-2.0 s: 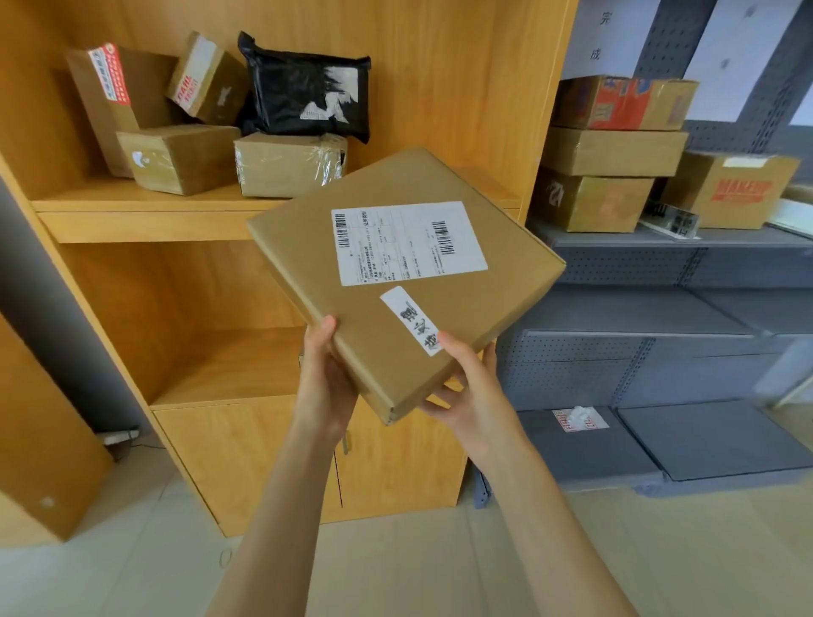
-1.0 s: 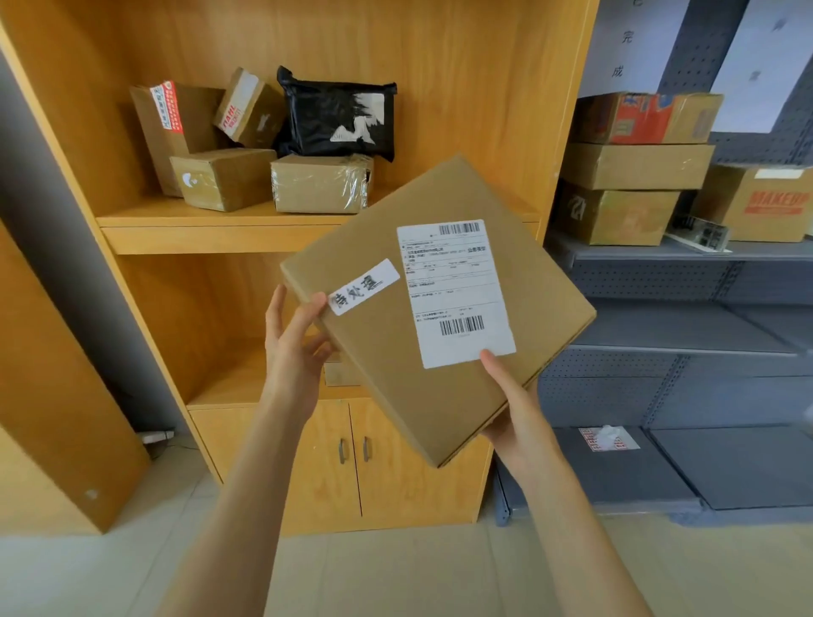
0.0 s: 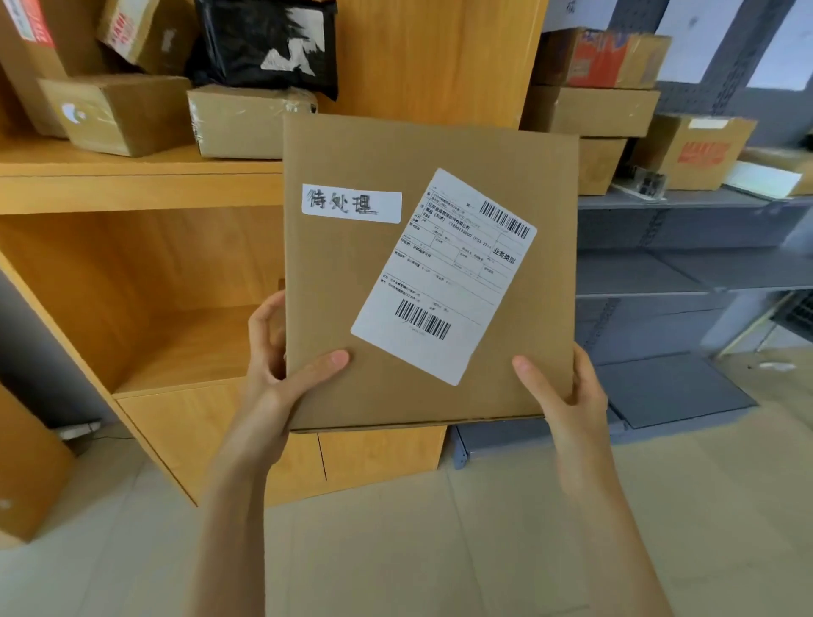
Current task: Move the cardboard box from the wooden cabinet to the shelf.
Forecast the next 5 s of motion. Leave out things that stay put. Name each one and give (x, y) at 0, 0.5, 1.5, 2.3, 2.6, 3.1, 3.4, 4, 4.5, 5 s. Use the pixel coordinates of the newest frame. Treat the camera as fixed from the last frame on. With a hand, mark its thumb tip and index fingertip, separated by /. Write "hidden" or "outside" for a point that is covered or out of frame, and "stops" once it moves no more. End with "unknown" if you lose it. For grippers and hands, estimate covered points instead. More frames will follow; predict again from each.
square cardboard box with white 待处理 sticker: (429, 271) (625, 272) outside outside outside outside outside outside outside outside
left hand: (342, 366)/(299, 286) (560, 325)/(509, 260) outside outside outside outside outside outside outside outside
right hand: (519, 366)/(536, 325) (696, 358)/(719, 335) outside outside outside outside outside outside outside outside

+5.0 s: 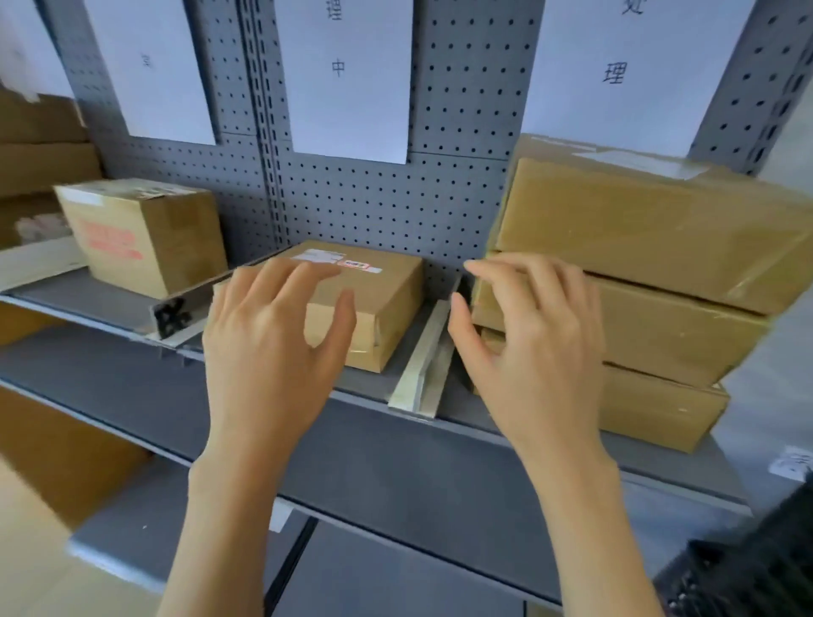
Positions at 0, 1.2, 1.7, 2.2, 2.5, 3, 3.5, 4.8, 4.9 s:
left hand: (341, 288)/(332, 272) outside outside outside outside outside outside outside outside
right hand: (464, 291)/(474, 267) outside outside outside outside outside outside outside outside

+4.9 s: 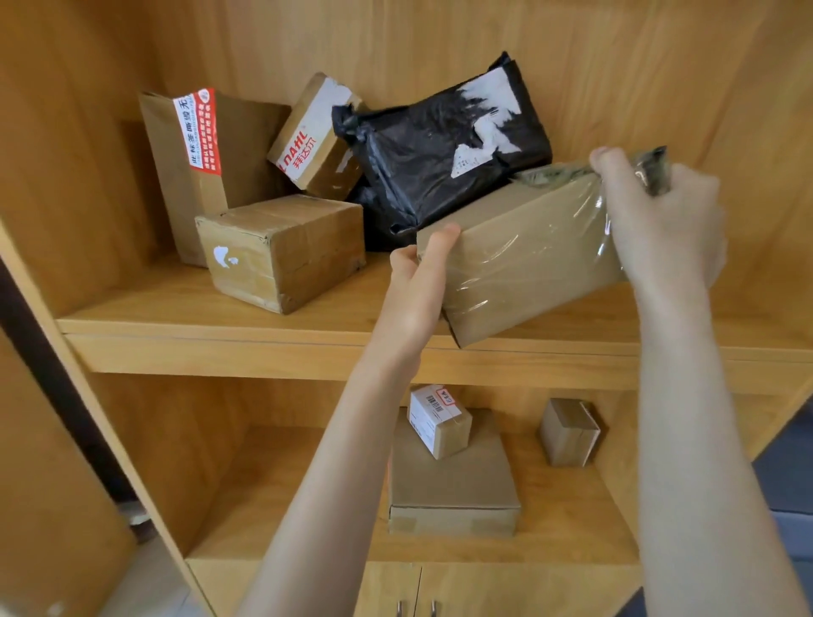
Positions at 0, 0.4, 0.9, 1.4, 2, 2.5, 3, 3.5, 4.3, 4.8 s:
taped cardboard box with red-bordered 处理中 sticker: (536, 252) (551, 260) (574, 268) (588, 233) (527, 232) (525, 244) (563, 243) (620, 335) outside hidden
black plastic parcel with torn label: (447, 146) (418, 176) (487, 218) (487, 218) (487, 218) (487, 218) (487, 218) (487, 218) (487, 218) hidden
left hand: (452, 222)/(435, 239) (469, 234)/(452, 243) (513, 259)/(499, 267) (583, 189)/(594, 213) (529, 200)/(469, 166) (507, 301)/(443, 227) (503, 343)/(442, 266) (608, 546)/(469, 351) unknown
right hand: (604, 148)/(614, 205) (628, 153)/(634, 217) (654, 161)/(716, 128) (542, 235)/(592, 177) (458, 319)/(490, 242) (542, 312)/(572, 266) (635, 356)/(664, 273) (756, 538)/(770, 376) unknown

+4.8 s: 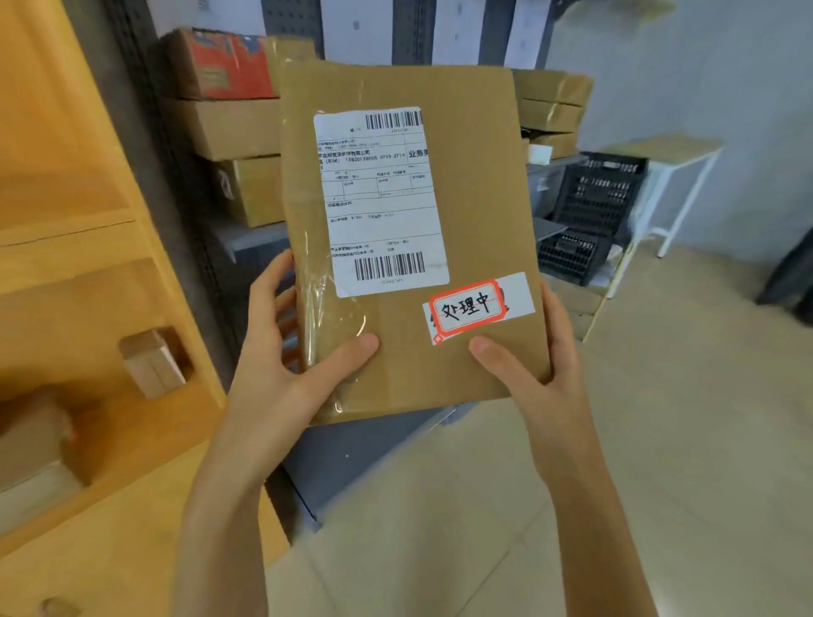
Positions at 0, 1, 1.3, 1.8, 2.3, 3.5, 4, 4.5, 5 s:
taped cardboard box with red-bordered 处理中 sticker: (413, 242) (600, 156) (592, 143) (561, 123) (522, 106) (512, 114) (514, 118) (514, 118) hidden
left hand: (379, 350)/(300, 238) (587, 179)/(555, 148) (592, 161)/(556, 139) (566, 136)/(534, 123) (527, 111)/(499, 104) (506, 107)/(494, 105) (526, 126)/(517, 124) (535, 156)/(530, 161) (589, 197)/(587, 202)
right hand: (472, 347)/(513, 271) (625, 188)/(638, 173) (609, 171)/(618, 153) (582, 139)/(578, 127) (538, 109)/(535, 102) (521, 104)/(519, 100) (545, 121)/(540, 115) (539, 151)/(533, 149) (564, 180)/(546, 179)

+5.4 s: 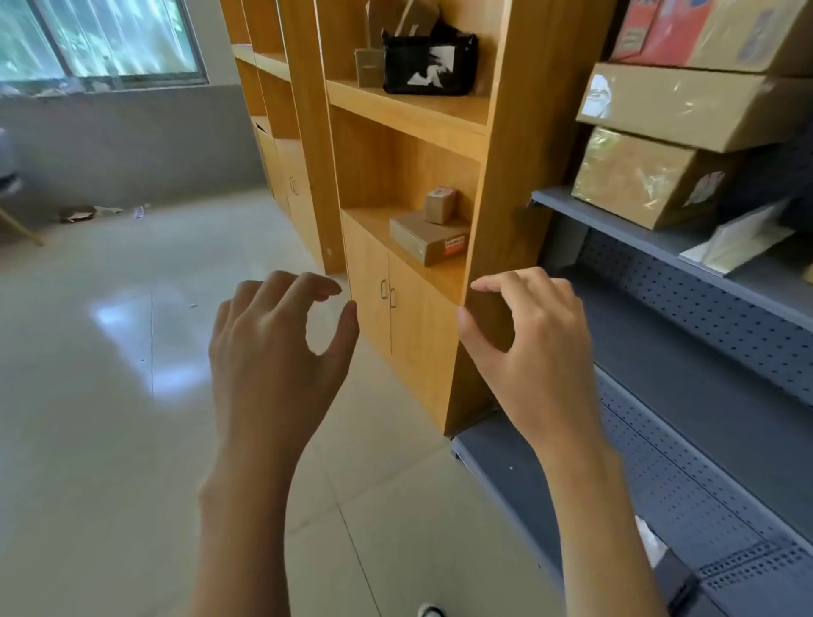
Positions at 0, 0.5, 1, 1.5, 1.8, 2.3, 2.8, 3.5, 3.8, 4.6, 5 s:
flat cardboard box with white 异常 sticker: (428, 237) (428, 237) (428, 237) (428, 237) (428, 237) (428, 237) (428, 237) (430, 237) (428, 237) (398, 222) (384, 202)
left hand: (358, 299)/(336, 294) (269, 158)/(261, 158) (241, 126)/(239, 127) (275, 108)/(277, 110) (296, 94)/(298, 96) (319, 100)/(321, 103) (359, 149)/(362, 150) (411, 220)/(412, 211) (410, 216)/(409, 217) (383, 195)/(379, 201) (365, 180)/(365, 185)
right hand: (460, 306)/(474, 289) (338, 157)/(352, 156) (288, 131)/(302, 132) (307, 120)/(316, 119) (331, 107)/(340, 106) (344, 120)/(349, 118) (378, 175)/(386, 173) (426, 229)/(448, 236) (425, 223)/(443, 237) (400, 199)/(407, 211) (381, 185)/(387, 187)

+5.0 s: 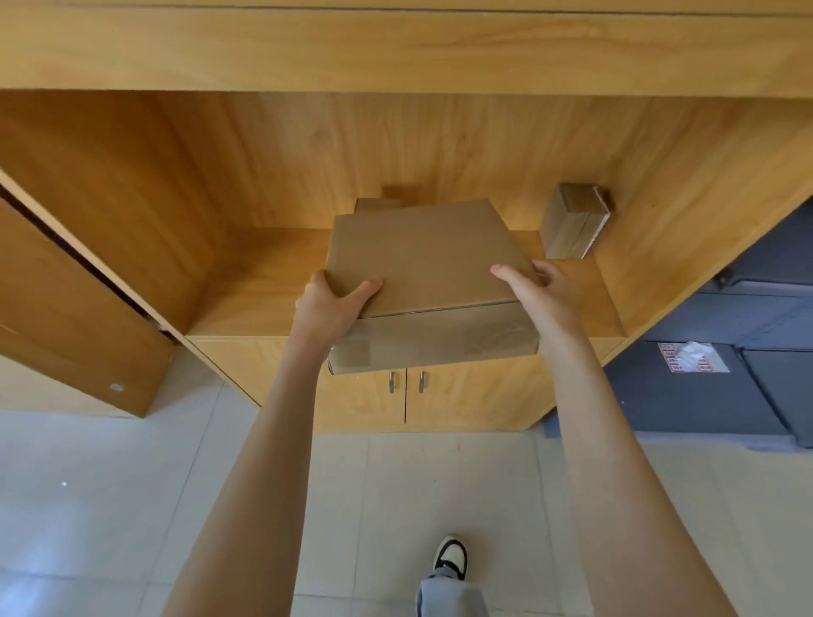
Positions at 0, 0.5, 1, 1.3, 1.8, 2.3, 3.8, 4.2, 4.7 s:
flat cardboard box with white 异常 sticker: (429, 282) (316, 393) (58, 493) (234, 598) hidden outside hidden hidden outside
left hand: (377, 273)/(338, 274) (219, 393)/(213, 362) outside/(32, 380) outside/(155, 447) unknown
right hand: (492, 264)/(511, 262) (394, 401)/(411, 385) outside outside unknown

